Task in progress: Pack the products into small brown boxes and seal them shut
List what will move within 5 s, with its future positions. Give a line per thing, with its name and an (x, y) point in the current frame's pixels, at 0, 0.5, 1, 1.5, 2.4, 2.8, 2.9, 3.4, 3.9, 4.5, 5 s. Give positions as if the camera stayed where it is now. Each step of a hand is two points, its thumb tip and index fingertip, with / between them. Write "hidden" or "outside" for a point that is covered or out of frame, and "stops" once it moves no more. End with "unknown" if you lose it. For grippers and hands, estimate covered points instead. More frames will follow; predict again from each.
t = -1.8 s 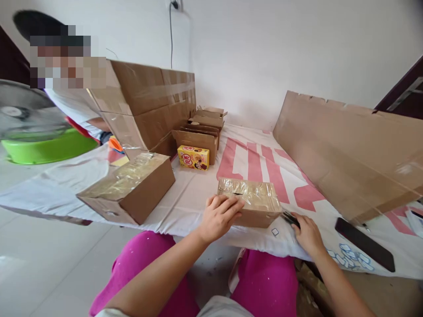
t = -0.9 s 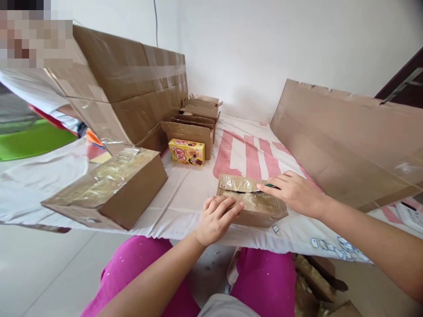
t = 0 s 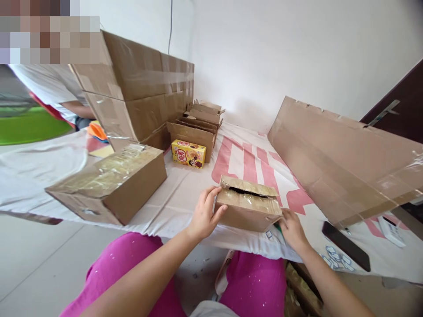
green utility knife: (279, 227) (288, 237) stops
small white sticker: hidden hidden hidden hidden hidden hidden hidden hidden (225, 261) (247, 253) (318, 247)
left hand: (224, 204)/(221, 188) (224, 205)/(222, 187) (215, 208)/(226, 206) (227, 213)/(227, 204) (229, 211)/(212, 184) (227, 217)/(216, 181) (223, 207)/(216, 182) (208, 212)/(213, 200) (224, 255)/(223, 252) (240, 254)/(238, 252) (235, 251)/(235, 253)
right hand: (280, 216)/(277, 210) (277, 215)/(279, 206) (266, 224)/(265, 220) (257, 212)/(257, 207) (278, 192)/(282, 186) (278, 196)/(277, 192) (280, 199)/(279, 195) (292, 231)/(293, 225) (225, 267)/(225, 266) (250, 253)/(250, 258) (317, 246)/(321, 253)

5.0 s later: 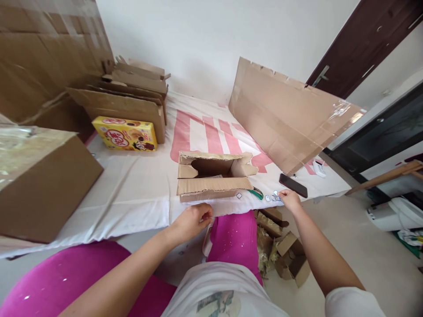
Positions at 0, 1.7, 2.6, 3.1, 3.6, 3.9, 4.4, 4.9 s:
small brown cardboard box: (213, 175) (213, 172) (211, 196) (210, 199) (211, 199) (212, 192) (217, 194) (183, 169)
green and white carton: hidden hidden (209, 192) (209, 192) (209, 192) (204, 194) (206, 195) (240, 158)
left hand: (209, 219)/(210, 221) (204, 175)/(196, 170) (186, 198)/(179, 167) (205, 211)/(201, 192) (166, 201)/(185, 174) (175, 216)/(182, 170) (188, 215)/(184, 170) (160, 195)/(129, 144)
right hand: (276, 193)/(279, 197) (293, 178)/(294, 177) (226, 215)/(221, 166) (225, 217)/(219, 170) (226, 214)/(220, 167) (218, 191)/(208, 184) (218, 198)/(211, 189) (240, 175)/(244, 156)

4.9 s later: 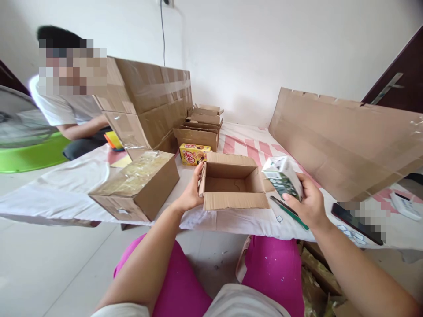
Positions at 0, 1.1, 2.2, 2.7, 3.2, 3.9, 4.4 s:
small brown cardboard box: (233, 182) (231, 184) (226, 174) (218, 164) stops
green and white carton: (283, 178) (253, 222) (253, 220) (253, 220) (256, 210) (268, 171) (220, 186)
left hand: (215, 201)/(201, 162) (208, 196)/(201, 162) (236, 208)/(244, 197) (218, 193)/(220, 178) (244, 218)/(249, 195) (258, 178)/(258, 164) (213, 195)/(209, 181)
right hand: (282, 194)/(287, 176) (256, 225)/(256, 210) (256, 225)/(255, 211) (256, 225)/(255, 211) (260, 216)/(264, 199) (271, 178)/(272, 166) unknown

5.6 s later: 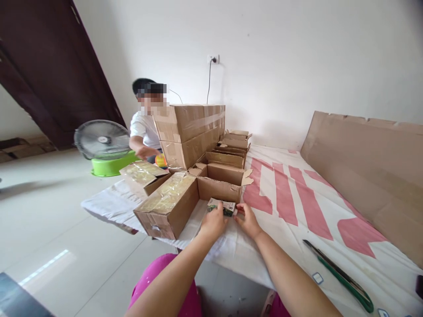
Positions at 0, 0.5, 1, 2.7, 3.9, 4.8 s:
small brown cardboard box: (221, 183) (222, 180) (220, 174) (215, 171) stops
small brown cardboard box: (168, 204) (168, 204) (168, 204) (230, 236) (254, 232) (260, 232)
green utility knife: (339, 275) (339, 275) (339, 275) (339, 275) (261, 209) (301, 218)
green and white carton: (221, 208) (224, 203) (220, 193) (215, 187) stops
left hand: (225, 219)/(222, 207) (222, 207)/(216, 197) (225, 206)/(219, 192) (206, 252)/(218, 216) (250, 243)/(246, 225) (251, 240)/(247, 224)
right hand: (235, 216)/(237, 207) (239, 214)/(239, 211) (239, 214)/(238, 214) (257, 201)/(247, 211) (266, 212)/(248, 208) (290, 219)/(274, 215)

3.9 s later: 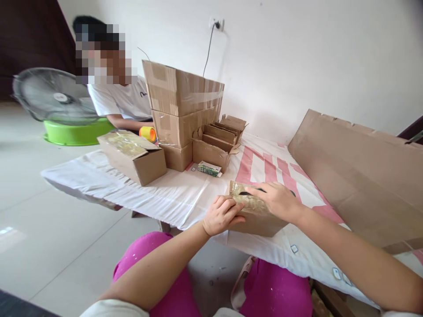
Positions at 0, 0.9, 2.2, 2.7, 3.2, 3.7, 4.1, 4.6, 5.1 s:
green utility knife: (264, 190) (297, 200) (307, 212) (309, 248) stops
left hand: (245, 220)/(244, 205) (246, 218)/(244, 204) (243, 214)/(243, 200) (235, 202)/(231, 195) (239, 207)/(237, 198) (237, 209)/(241, 204) (236, 208)/(240, 204) (238, 213)/(241, 197) (221, 202)/(223, 196)
right hand: (262, 194)/(246, 190) (281, 202)/(267, 198) (309, 217)/(297, 202) (298, 209)/(292, 207) (293, 203)/(286, 198) (288, 189)/(286, 188) (285, 190)/(282, 188) (289, 189)/(292, 187) (258, 227)/(261, 218)

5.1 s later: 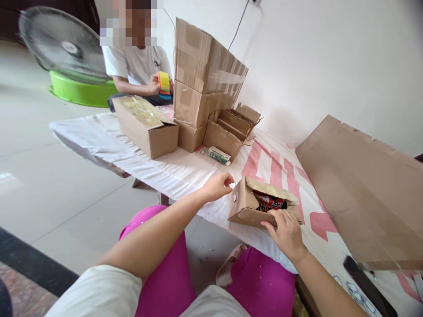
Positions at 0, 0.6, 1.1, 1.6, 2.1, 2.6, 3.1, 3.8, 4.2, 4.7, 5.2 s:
small brown cardboard box: (263, 204) (265, 204) (271, 204) (271, 204) (272, 205) (256, 195) (248, 197) (248, 196) (251, 199) (250, 201) (261, 208)
green utility knife: (306, 249) (306, 249) (306, 249) (306, 249) (306, 249) (306, 249) (309, 244) (311, 241) (327, 255) stops
small white sticker: (235, 197) (236, 190) (268, 238) (341, 269) hidden hidden hidden hidden hidden hidden hidden
left hand: (230, 190)/(233, 185) (231, 196)/(232, 195) (256, 240)/(262, 249) (254, 218)/(261, 223) (254, 210)/(257, 209) (240, 190)/(235, 184) (229, 186)/(225, 179) (234, 189)/(228, 183) (238, 192)/(231, 184) (237, 192)/(232, 185) (245, 204)/(241, 199)
right hand: (263, 221)/(267, 213) (263, 218)/(267, 209) (267, 246)/(264, 243) (342, 268)/(347, 280) (339, 267)/(345, 267) (285, 234)/(287, 216) (292, 227)/(291, 221) (303, 239)/(301, 238) (344, 273)/(341, 268) (331, 264)/(325, 259) (281, 226)/(273, 217)

